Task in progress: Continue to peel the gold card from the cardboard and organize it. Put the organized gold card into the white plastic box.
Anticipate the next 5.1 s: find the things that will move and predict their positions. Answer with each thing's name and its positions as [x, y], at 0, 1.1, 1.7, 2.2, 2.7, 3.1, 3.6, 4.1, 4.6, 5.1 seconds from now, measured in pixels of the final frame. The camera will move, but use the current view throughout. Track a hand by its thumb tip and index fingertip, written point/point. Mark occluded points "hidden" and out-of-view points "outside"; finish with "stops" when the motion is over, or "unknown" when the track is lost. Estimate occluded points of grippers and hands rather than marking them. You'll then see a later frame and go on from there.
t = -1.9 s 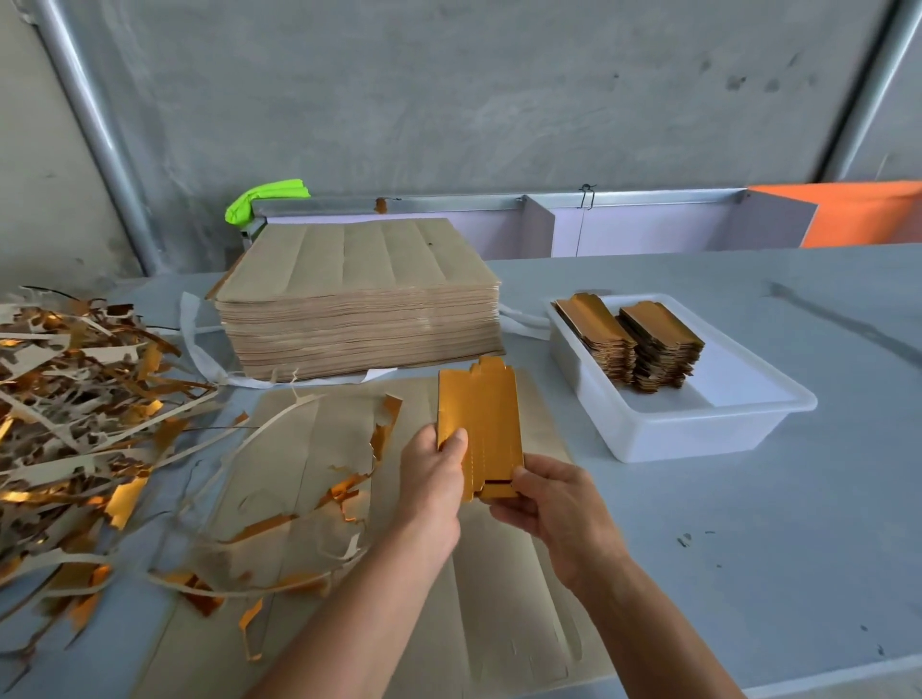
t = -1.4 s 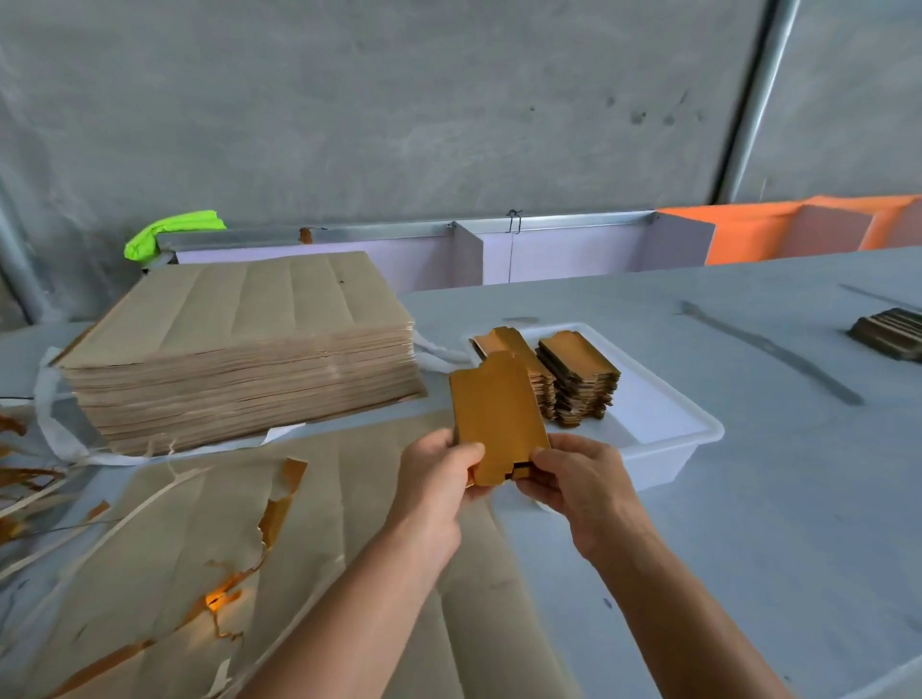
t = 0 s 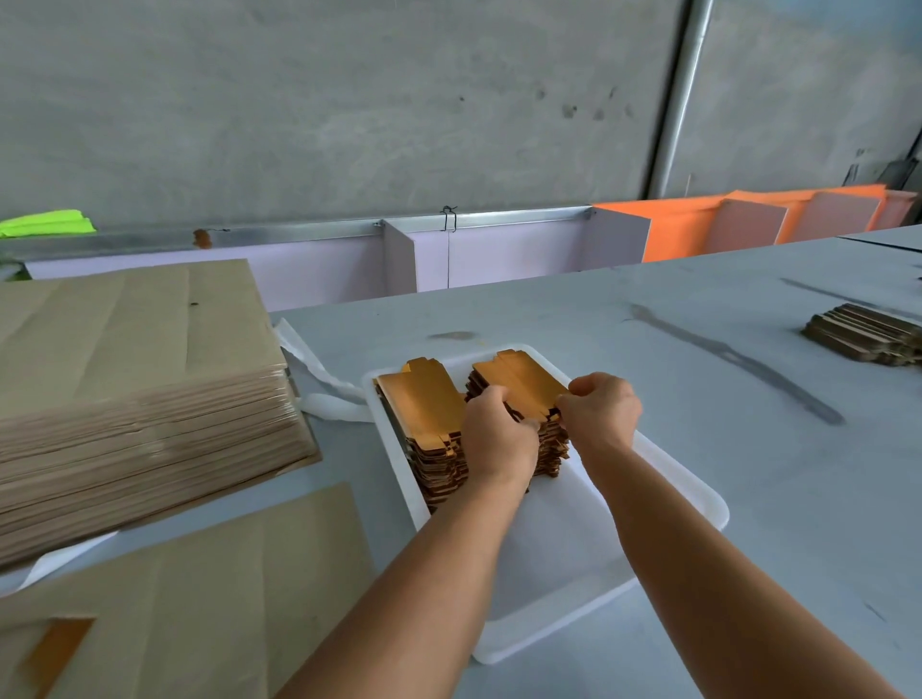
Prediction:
loose cardboard and gold offcuts: [50, 651] [50, 651] outside outside outside outside hidden hidden hidden hidden
die-cut cardboard sheet: [187, 620] [187, 620] [187, 620] [187, 620] [187, 620] [187, 620] [187, 620] [187, 620] [187, 620] outside
left hand: [532, 410]/[504, 384] [505, 408]/[517, 384] outside outside outside unknown
right hand: [573, 406]/[566, 389] [569, 396]/[559, 393] outside unknown

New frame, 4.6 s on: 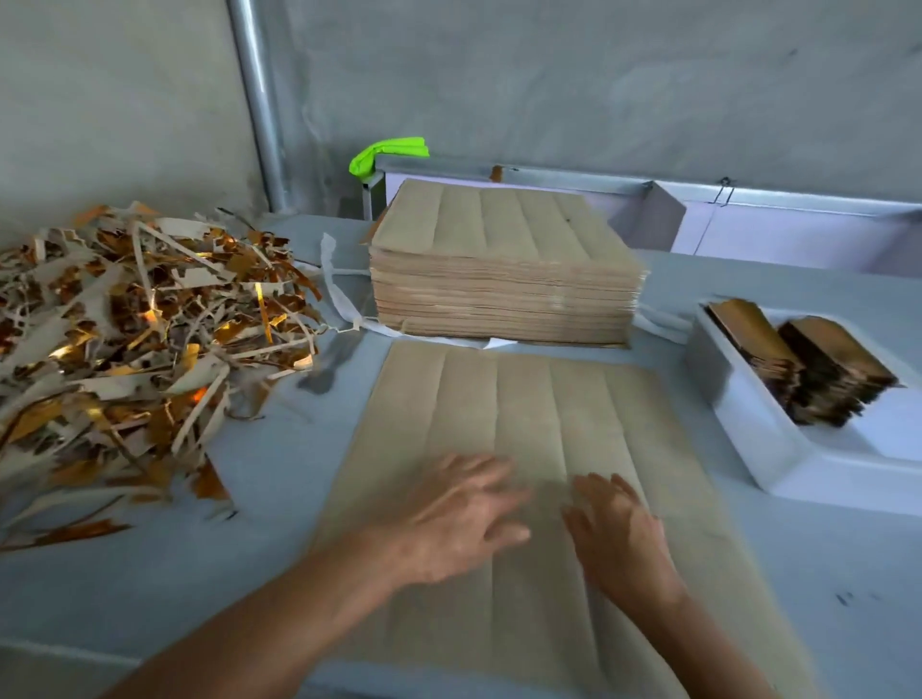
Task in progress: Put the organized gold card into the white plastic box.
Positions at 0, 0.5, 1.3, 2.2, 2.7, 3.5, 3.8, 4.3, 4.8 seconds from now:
left hand: [522, 521]/[530, 482] [412, 470]/[404, 449] [412, 482]/[387, 493] [646, 563]/[612, 500] [745, 600]/[711, 513] [655, 547]/[701, 525] [732, 612]/[768, 540] [711, 418]/[650, 457] [596, 430]/[599, 447]
right hand: [568, 501]/[568, 487] [687, 534]/[709, 534] [739, 561]/[750, 524] [734, 494]/[740, 505] [739, 483]/[744, 504] [687, 481]/[687, 476] [710, 498]/[680, 488] [709, 522]/[681, 545] [714, 535]/[712, 552]

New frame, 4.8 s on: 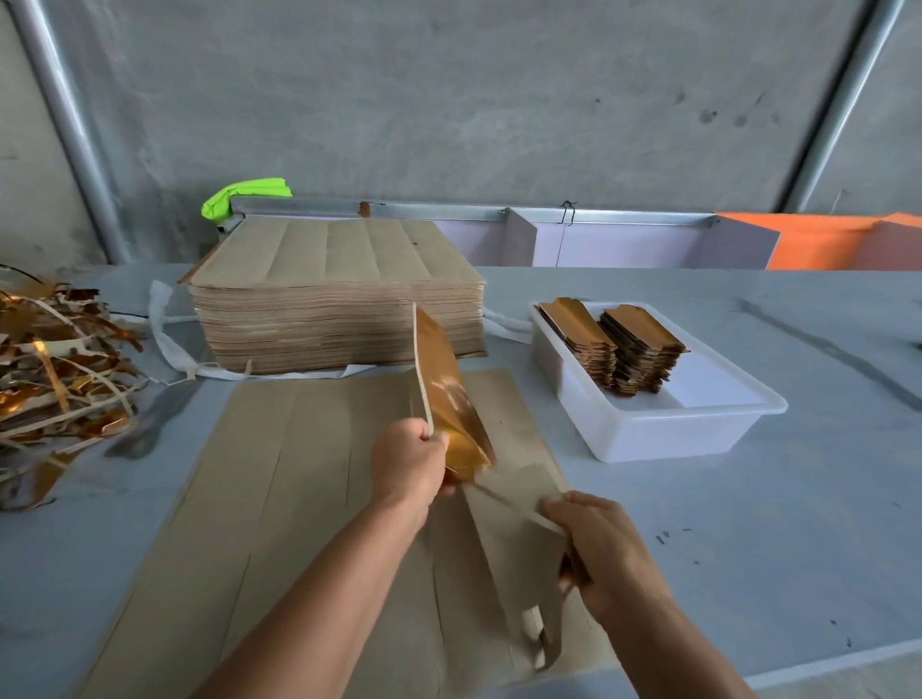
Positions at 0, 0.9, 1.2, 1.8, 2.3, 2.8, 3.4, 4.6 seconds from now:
die-cut cardboard sheet: [375, 526] [374, 525] [374, 519] [376, 517] [367, 515] [366, 492] [367, 472] [378, 443]
bunch of brown-backed gold cards: [526, 533] [542, 421] [500, 435] [511, 439] [543, 414] [521, 372] [471, 372] [478, 367]
left hand: [435, 434]/[436, 450] [417, 435]/[429, 437] [468, 430]/[484, 434] [456, 453]/[477, 469] [370, 451]/[381, 413] [423, 397]/[434, 399] [427, 383]/[430, 385] [455, 357]/[462, 356]
right hand: [539, 508]/[537, 524] [565, 420]/[535, 395] [461, 414]/[476, 435] [521, 419]/[513, 425] [573, 399]/[575, 372] [537, 359]/[525, 352] [434, 352]/[437, 362] [455, 314]/[462, 360]

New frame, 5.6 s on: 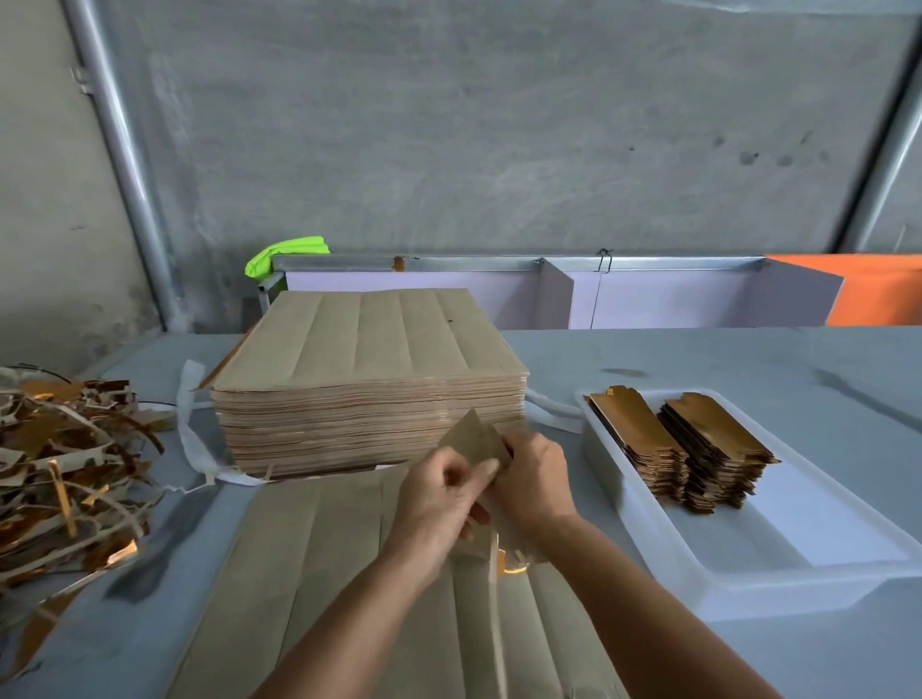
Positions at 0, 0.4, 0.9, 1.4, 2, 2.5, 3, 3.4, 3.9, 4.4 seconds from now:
die-cut cardboard sheet: [392, 598] [394, 611] [394, 647] [386, 667] [381, 683] [386, 658] [393, 654] [393, 651] [405, 671] [400, 696]
bunch of brown-backed gold cards: [504, 483] [510, 493] [506, 500] [484, 487] [444, 511] [468, 486] [469, 487] [489, 486] [579, 487] [518, 585]
left hand: [495, 457]/[476, 480] [372, 452]/[392, 464] [447, 438]/[458, 460] [444, 467]/[468, 473] [395, 490]/[394, 524] [400, 474]/[359, 483] [418, 436]/[414, 407] [384, 444]/[397, 453] [316, 475]/[336, 478] [376, 527]/[402, 528]
right hand: [487, 458]/[491, 475] [507, 464]/[537, 449] [506, 471]/[524, 437] [502, 499]/[518, 415] [419, 513]/[446, 486] [481, 475]/[481, 489] [476, 479]/[474, 492] [492, 462]/[490, 470] [613, 463]/[609, 407] [537, 567]/[522, 504]

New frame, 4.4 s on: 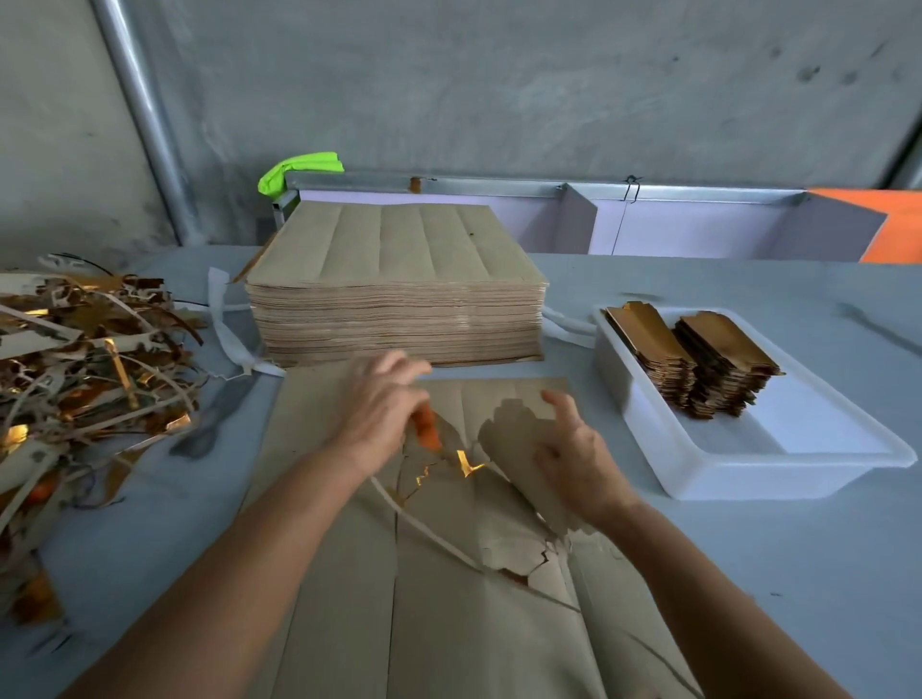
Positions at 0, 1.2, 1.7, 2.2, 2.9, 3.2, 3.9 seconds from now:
die-cut cardboard sheet: [425, 536] [426, 546] [421, 552] [421, 549] [410, 555] [407, 562] [406, 565]
bunch of brown-backed gold cards: [530, 458] [585, 474] [561, 477] [511, 445] [550, 447] [550, 425] [557, 548]
left hand: [404, 406]/[428, 408] [474, 493]/[470, 478] [418, 426]/[409, 411] [435, 425]/[434, 418] [546, 566]/[510, 524] [548, 569]/[539, 564] [503, 508]/[513, 491]
right hand: [548, 443]/[538, 393] [616, 450]/[618, 397] [580, 442]/[553, 438] [515, 356]/[492, 393] [579, 427]/[568, 435] [581, 407]/[573, 414] [500, 535]/[520, 556]

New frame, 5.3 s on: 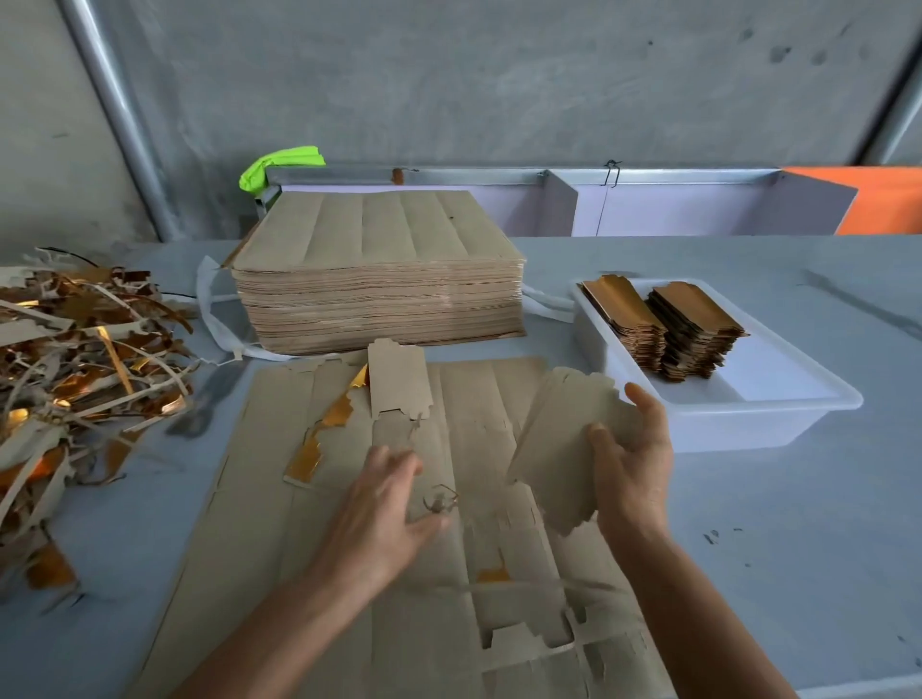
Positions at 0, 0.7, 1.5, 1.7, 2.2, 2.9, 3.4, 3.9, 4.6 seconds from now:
die-cut cardboard sheet: [382, 526] [376, 522] [363, 506] [361, 501] [354, 497] [358, 500] [352, 503] [354, 508] [360, 508]
bunch of brown-backed gold cards: [571, 444] [537, 452] [495, 413] [459, 423] [437, 402] [446, 374] [519, 359] [502, 414] [484, 426]
left hand: [454, 509]/[432, 464] [401, 479]/[351, 441] [404, 382]/[356, 394] [398, 389]/[377, 414] [415, 383]/[402, 398] [441, 420]/[422, 413] [381, 408]/[392, 419] [412, 413]/[406, 408] [419, 415]/[409, 400]
right hand: [599, 423]/[614, 385] [549, 423]/[541, 404] [509, 386]/[492, 371] [466, 388]/[447, 387] [449, 346]/[428, 370] [457, 365]/[453, 354] [533, 342]/[539, 337] [519, 381]/[496, 366] [460, 368]/[470, 415]

